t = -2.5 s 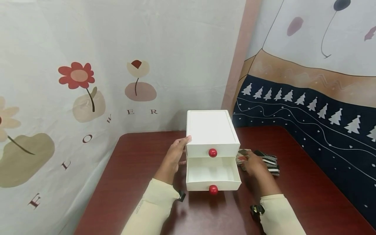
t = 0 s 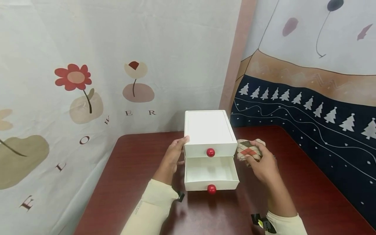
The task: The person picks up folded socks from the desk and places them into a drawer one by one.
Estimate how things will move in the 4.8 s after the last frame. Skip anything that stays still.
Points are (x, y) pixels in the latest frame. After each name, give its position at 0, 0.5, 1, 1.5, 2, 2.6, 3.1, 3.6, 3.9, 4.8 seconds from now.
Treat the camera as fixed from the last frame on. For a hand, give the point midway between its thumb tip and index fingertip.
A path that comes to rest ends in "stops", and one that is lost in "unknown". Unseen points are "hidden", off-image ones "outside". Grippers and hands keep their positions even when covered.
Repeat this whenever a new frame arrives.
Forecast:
beige argyle folded socks: (249, 151) (249, 159) (238, 167) (226, 166) (219, 166) (211, 168) (206, 170) stops
right hand: (244, 150) (244, 158) (232, 164) (220, 166) (213, 165) (204, 168) (199, 171) (201, 168) (203, 169) (210, 173)

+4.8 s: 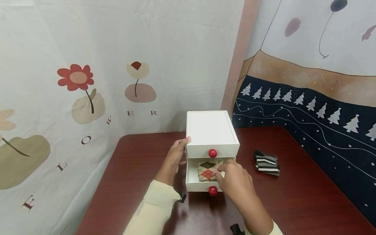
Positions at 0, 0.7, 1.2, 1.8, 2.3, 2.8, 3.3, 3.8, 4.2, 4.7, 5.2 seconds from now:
white drawer with red knob: (213, 186) (213, 186) (213, 182) (212, 170) (211, 164) stops
right hand: (212, 173) (207, 198) (208, 193) (206, 179) (206, 172) (205, 171) (205, 169) (204, 175) (204, 178) stops

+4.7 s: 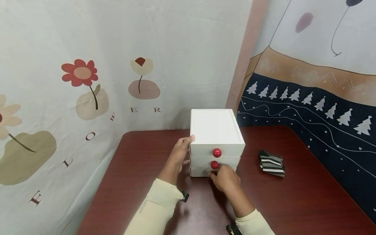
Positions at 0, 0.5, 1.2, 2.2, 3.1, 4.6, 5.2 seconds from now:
white drawer with red knob: (210, 172) (211, 174) (213, 184) (214, 192) stops
right hand: (209, 176) (208, 178) (209, 191) (210, 197) (243, 182) (263, 161) (262, 163)

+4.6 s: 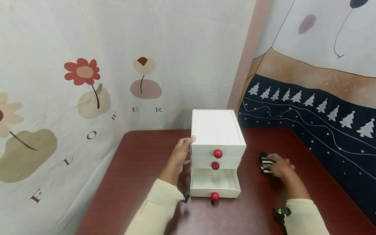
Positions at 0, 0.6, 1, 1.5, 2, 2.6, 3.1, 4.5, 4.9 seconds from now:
black-and-white striped folded socks: (269, 164) (267, 164) (266, 164) (264, 171) (263, 174) (256, 179) (246, 183) (220, 180) (214, 179)
right hand: (264, 162) (263, 164) (263, 166) (259, 170) (257, 172) (250, 179) (240, 181) (216, 177) (209, 180)

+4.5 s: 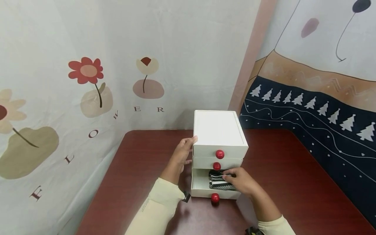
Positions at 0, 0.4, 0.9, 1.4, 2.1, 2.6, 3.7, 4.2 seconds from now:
white drawer with red knob: (216, 193) (216, 193) (216, 193) (216, 193) (215, 193) (215, 188) (213, 173) (213, 173)
right hand: (217, 177) (211, 180) (210, 179) (213, 186) (210, 204) (211, 197) (210, 181) (210, 180)

